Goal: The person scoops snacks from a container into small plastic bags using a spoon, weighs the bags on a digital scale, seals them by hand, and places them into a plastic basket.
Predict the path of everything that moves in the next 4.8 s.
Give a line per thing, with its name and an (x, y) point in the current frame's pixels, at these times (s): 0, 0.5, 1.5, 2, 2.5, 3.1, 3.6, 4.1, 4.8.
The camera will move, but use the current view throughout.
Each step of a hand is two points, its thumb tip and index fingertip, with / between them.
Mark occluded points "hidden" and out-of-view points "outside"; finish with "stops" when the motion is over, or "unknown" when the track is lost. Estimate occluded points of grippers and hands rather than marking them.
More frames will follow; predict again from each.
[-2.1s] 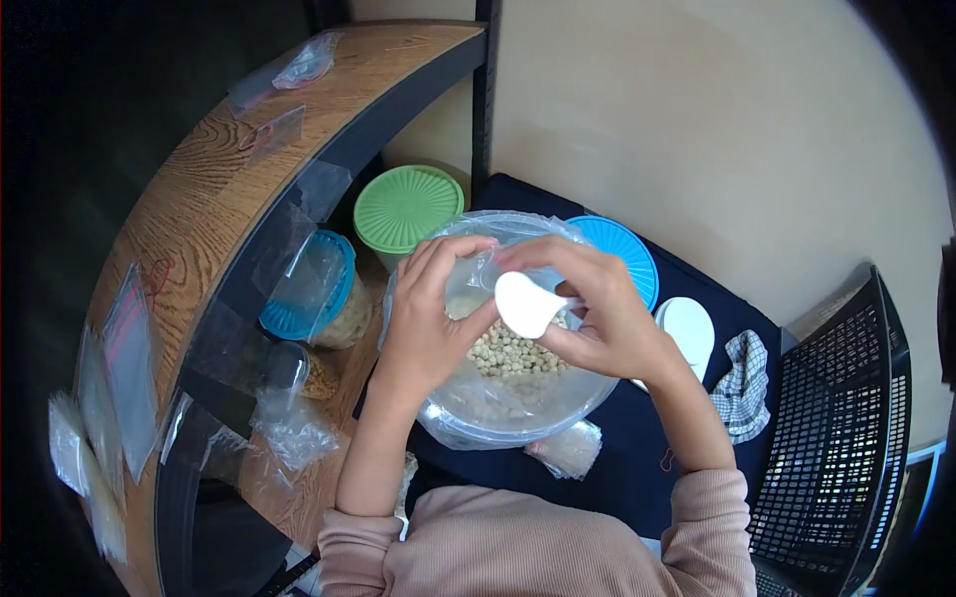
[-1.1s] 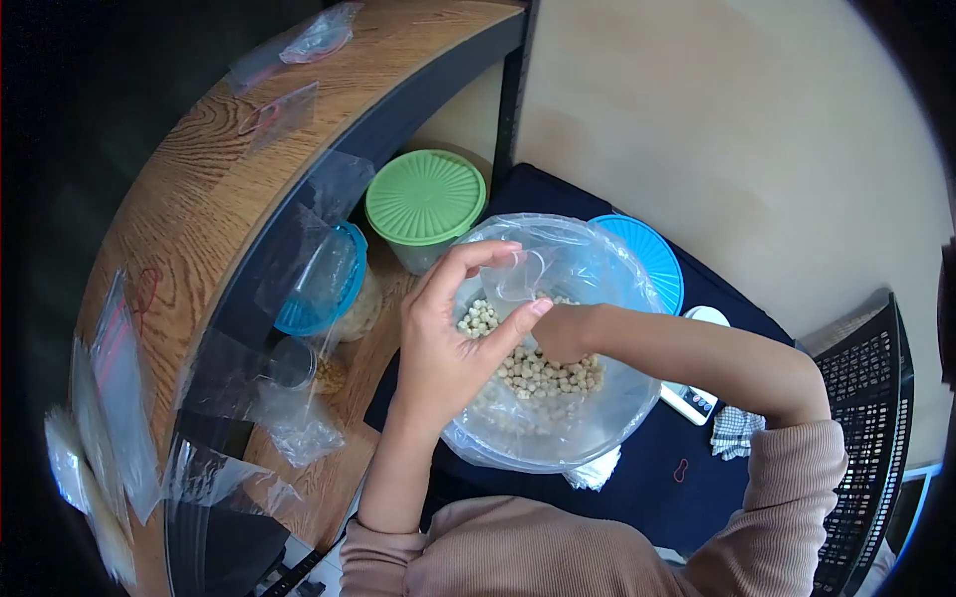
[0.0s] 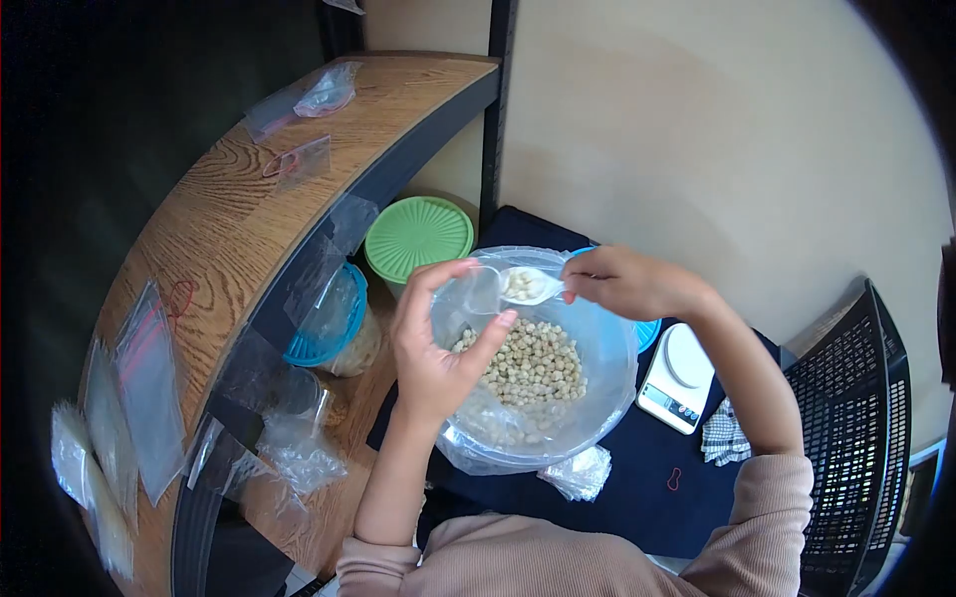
white plastic spoon: (544, 285) (561, 287) (520, 286) hidden hidden (509, 322) (581, 261) (533, 296) (533, 278)
small clear zip bag: (475, 296) (493, 312) (495, 319) (482, 322) (480, 319) (468, 306) (492, 312) (497, 316) (489, 315)
left hand: (501, 315)/(459, 259) (521, 327)/(496, 281) (529, 327)/(499, 279) (526, 335)/(493, 267) (515, 335)/(467, 276) (502, 314)/(468, 253) (523, 327)/(495, 260) (521, 331)/(496, 287) (516, 328)/(487, 285)
right hand: (573, 284)/(571, 300) (603, 273)/(602, 278) (571, 280)/(574, 279) (544, 354)/(543, 348) (533, 360)/(529, 358) (523, 316)/(523, 320) (607, 254)/(611, 264) (576, 300)/(575, 291) (500, 320)/(519, 290)

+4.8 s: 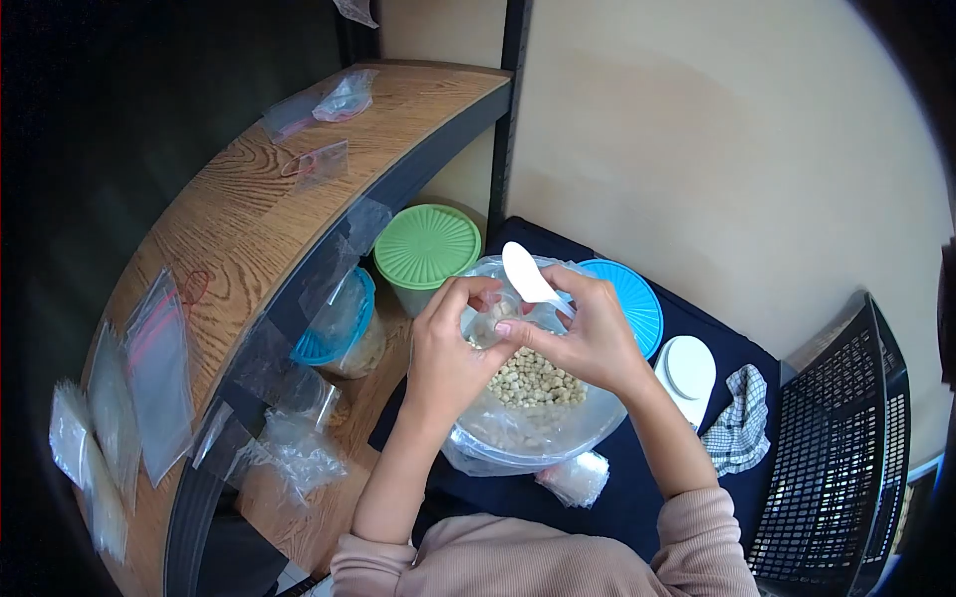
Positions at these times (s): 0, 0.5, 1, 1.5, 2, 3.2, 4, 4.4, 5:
white plastic spoon: (538, 284) (582, 274) (551, 287) (514, 348) (496, 377) (569, 299) (573, 291) (560, 286) (542, 290)
small clear zip bag: (494, 318) (520, 315) (502, 314) (499, 323) (489, 318) (505, 326) (506, 325) (502, 321) (496, 313)
left hand: (520, 332)/(494, 290) (546, 359)/(510, 285) (534, 336)/(515, 277) (534, 343)/(502, 287) (522, 335)/(500, 282) (537, 344)/(516, 302) (534, 340)/(515, 300) (533, 338)/(508, 299) (530, 332)/(499, 282)
right hand: (505, 322)/(524, 295) (561, 302)/(565, 285) (536, 309)/(542, 289) (554, 352)/(549, 347) (508, 378)/(509, 377) (609, 289)/(615, 297) (616, 290)/(618, 297) (595, 294)/(599, 292) (534, 315)/(527, 297)

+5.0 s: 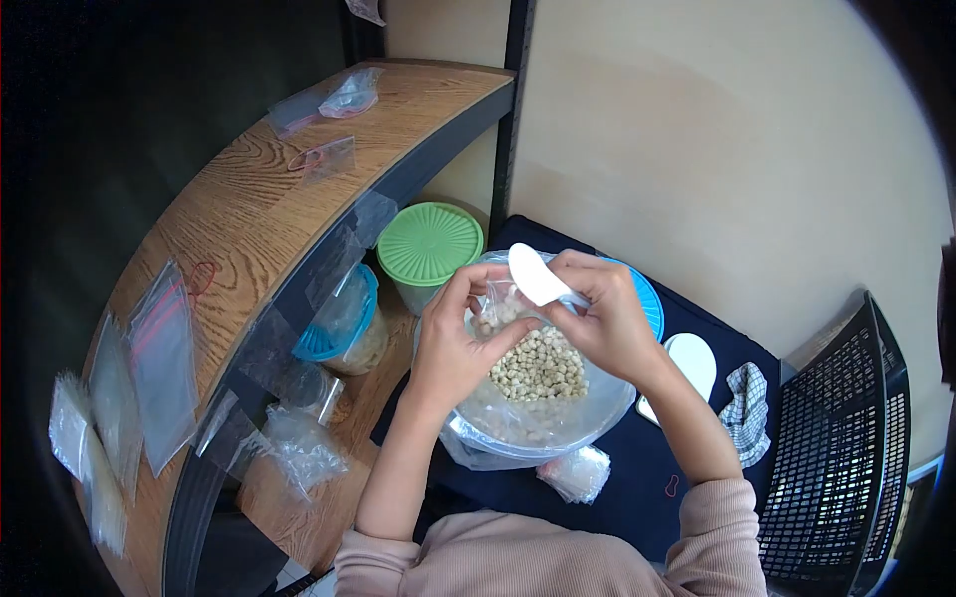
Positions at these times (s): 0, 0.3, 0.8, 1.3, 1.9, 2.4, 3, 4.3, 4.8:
white plastic spoon: (545, 282) (583, 267) (590, 274) (587, 275) (588, 302) (584, 299) (655, 295) (735, 368) (729, 362)
small clear zip bag: (500, 304) (529, 309) (532, 313) (535, 314) (542, 336) (559, 340) (599, 336) (692, 366) (692, 367)
left hand: (534, 324)/(504, 275) (541, 342)/(525, 279) (543, 340)/(532, 285) (538, 345)/(532, 292) (548, 348)/(546, 312) (535, 333)/(534, 324) (534, 322)/(532, 307) (519, 321)/(517, 303) (516, 323)/(515, 304)
right hand: (537, 307)/(531, 289) (578, 290)/(568, 273) (570, 302)/(575, 293) (573, 312)/(572, 284) (576, 330)/(578, 314) (577, 326)/(573, 314) (632, 312)/(633, 304) (718, 371)/(718, 375) (712, 367)/(714, 367)

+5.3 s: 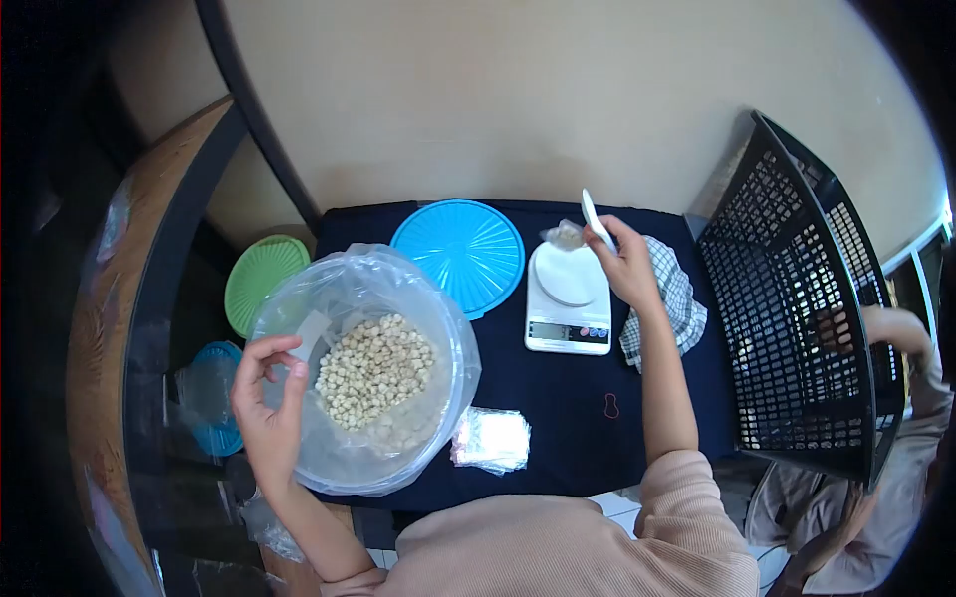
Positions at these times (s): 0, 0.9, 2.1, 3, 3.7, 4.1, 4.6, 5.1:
white plastic spoon: (596, 221) (298, 297) (315, 294) (325, 275) (309, 323) (570, 173) (614, 242) (621, 247)
small clear zip bag: (565, 236) (284, 349) (280, 365) (282, 359) (295, 365) (517, 222) (576, 267) (573, 272)
left hand: (303, 369)/(292, 344) (283, 364)/(275, 351) (303, 376)/(275, 349) (306, 374)/(273, 344) (298, 375)/(273, 339) (299, 369)/(281, 329) stops
right hand: (587, 235)/(587, 230) (285, 346)/(287, 329) (301, 362)/(300, 345) (317, 337)/(321, 319) (308, 356)/(309, 337) (548, 195)/(547, 186) (596, 253)/(596, 257) (605, 262)/(609, 264)

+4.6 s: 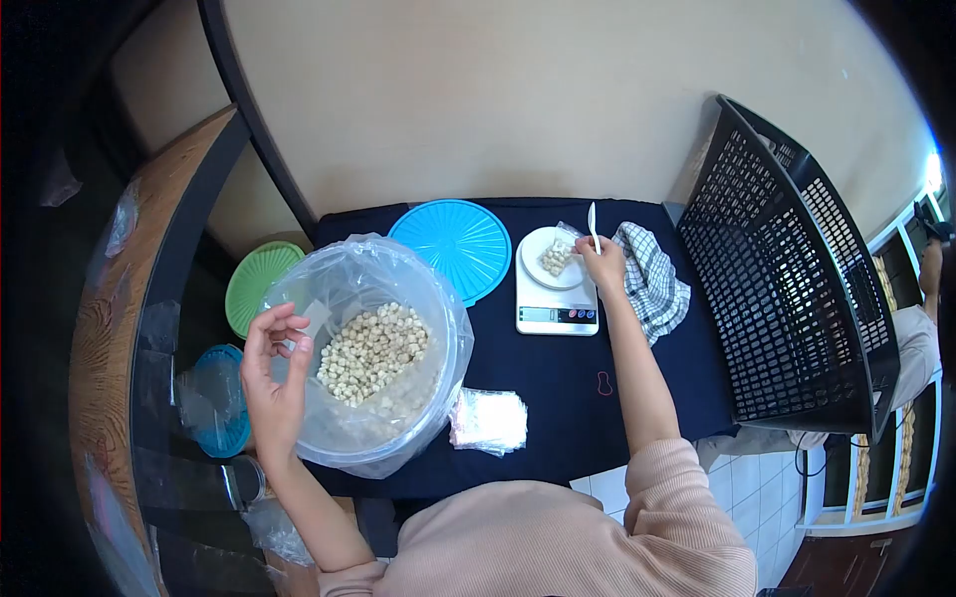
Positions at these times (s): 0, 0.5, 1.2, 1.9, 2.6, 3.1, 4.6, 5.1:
white plastic spoon: (595, 228) (602, 233) (599, 233) (553, 161) (302, 262) (310, 275) (307, 292) (305, 292)
small clear zip bag: (560, 254) (558, 259) (559, 259) (491, 208) (291, 324) (295, 325) (309, 346) (314, 345)
left hand: (307, 338)/(292, 306) (307, 338)/(290, 307) (304, 339)/(288, 307) (303, 339)/(283, 305) (299, 336)/(285, 322) (283, 333)/(279, 321) (292, 333)/(286, 340) (291, 330)/(290, 327)
right hand: (579, 240)/(579, 244) (587, 247)/(592, 250) (583, 249)/(588, 249) (527, 179)/(521, 184) (286, 311)/(285, 288) (301, 329)/(302, 308) (300, 328)/(293, 291) (299, 328)/(291, 286)

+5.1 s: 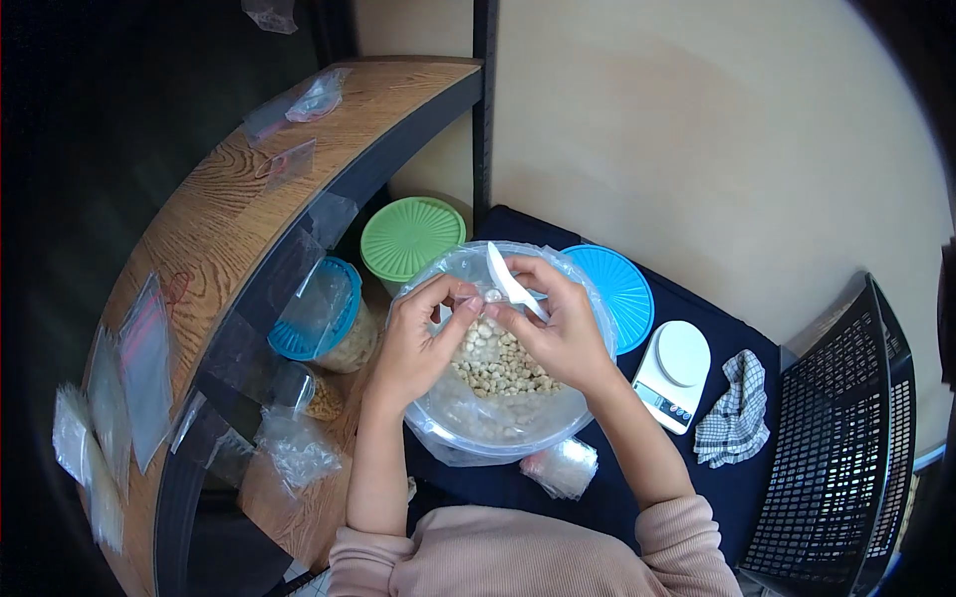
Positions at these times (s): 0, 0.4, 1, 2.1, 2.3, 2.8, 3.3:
white plastic spoon: (511, 281) (518, 272) (533, 262) (725, 341) (728, 348) stops
small clear zip bag: (482, 327) (488, 328) (486, 315) (687, 349) stops
left hand: (478, 305)/(473, 300) (483, 308)/(475, 300) (475, 305)/(478, 296) (474, 305)/(476, 280) (474, 307)/(474, 280) stops
right hand: (489, 308)/(498, 267) (493, 308)/(502, 273) (499, 299)/(505, 276) (702, 348)/(708, 351) (706, 351)/(714, 358) (708, 359)/(713, 368) (703, 360)/(707, 367)

